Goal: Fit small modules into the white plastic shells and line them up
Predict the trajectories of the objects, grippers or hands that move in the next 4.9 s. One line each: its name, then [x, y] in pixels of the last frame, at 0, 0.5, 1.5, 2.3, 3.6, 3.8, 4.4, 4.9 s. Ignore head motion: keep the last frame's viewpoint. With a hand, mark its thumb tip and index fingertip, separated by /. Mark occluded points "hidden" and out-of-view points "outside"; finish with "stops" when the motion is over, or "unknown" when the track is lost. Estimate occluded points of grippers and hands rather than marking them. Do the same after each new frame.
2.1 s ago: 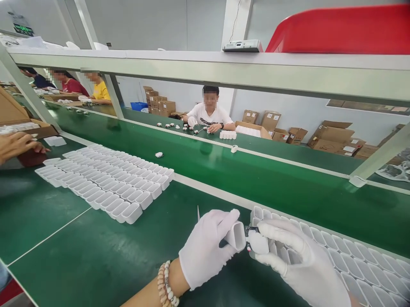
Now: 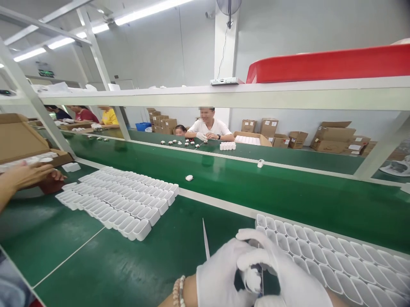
white plastic shell: [247, 278] [251, 291] [251, 283] [251, 265] [251, 255] [245, 263] [287, 197] [306, 207]
small white and black module: [254, 279] [255, 291] [253, 280] [251, 264] hidden hidden hidden hidden
right hand: outside/[238, 268] outside/[241, 292] [245, 299]/[232, 231] [245, 270]/[235, 230] [249, 249]/[253, 266] [248, 270]/[247, 273] [278, 202]/[285, 184] [294, 196]/[295, 193]

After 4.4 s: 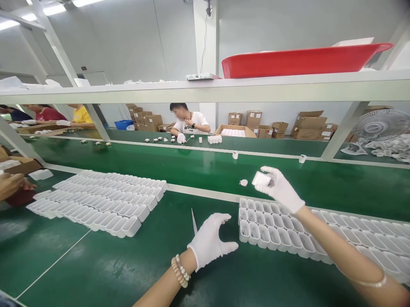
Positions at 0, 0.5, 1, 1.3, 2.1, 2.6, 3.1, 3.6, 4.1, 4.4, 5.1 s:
white plastic shell: [261, 180] [274, 186] [290, 194] stops
white plastic shell: [244, 232] [241, 235] [228, 233] [221, 224] [223, 228] [223, 228] [223, 231] [225, 233] [223, 231] [223, 233] [236, 254]
small white and black module: [243, 182] [243, 182] [248, 183] [223, 210] [229, 225] [228, 227] [227, 229] [227, 230] [224, 228] [225, 230] [243, 251]
left hand: [234, 247]/[230, 217] [240, 248]/[240, 248] [233, 242]/[231, 232] [225, 231]/[223, 214] [228, 235]/[227, 216] [229, 235]/[228, 217] [231, 238]/[229, 219] [231, 240]/[231, 222] [232, 242]/[228, 219] [233, 242]/[230, 222] [246, 276]/[247, 247]
right hand: [253, 185]/[260, 170] [271, 179]/[272, 177] [249, 175]/[250, 175] [242, 209]/[239, 194] [243, 235]/[235, 222] [243, 238]/[237, 233] unknown

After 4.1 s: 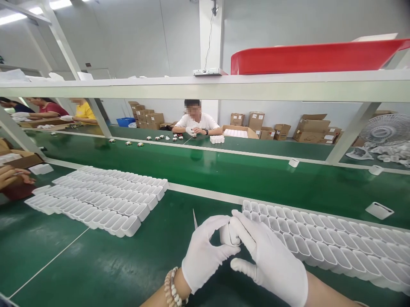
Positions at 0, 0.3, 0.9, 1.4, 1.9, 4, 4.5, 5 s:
white plastic shell: [228, 235] [228, 237] [242, 262] [242, 262] [246, 269] hidden hidden [242, 247]
small white and black module: [234, 235] [233, 236] [247, 262] [247, 262] [249, 270] hidden hidden [239, 248]
left hand: [238, 248]/[233, 223] [238, 247]/[236, 226] [253, 286]/[254, 254] [253, 293]/[255, 251] [258, 300]/[258, 257] unknown
right hand: [233, 262]/[233, 216] [230, 265]/[232, 218] [243, 280]/[225, 228] [251, 269]/[234, 244] [255, 270]/[236, 253] unknown

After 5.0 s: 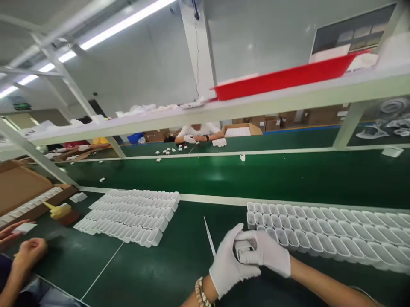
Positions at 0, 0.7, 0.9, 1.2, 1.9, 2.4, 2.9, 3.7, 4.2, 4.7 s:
white plastic shell: [243, 250] [233, 235] [233, 238] [229, 232] [228, 236] [254, 185] [264, 194] [288, 193] stops
left hand: [262, 275]/[252, 234] [254, 259]/[249, 240] [252, 258]/[248, 242] [245, 250]/[241, 233] [249, 257]/[242, 237] [225, 231]/[233, 225] [241, 241]/[242, 242] [245, 249]/[237, 256] stops
right hand: [238, 265]/[239, 257] [242, 271]/[237, 235] [242, 266]/[246, 246] [240, 238]/[244, 240] [240, 234]/[240, 252] [258, 191]/[259, 182] [269, 192]/[268, 191] unknown

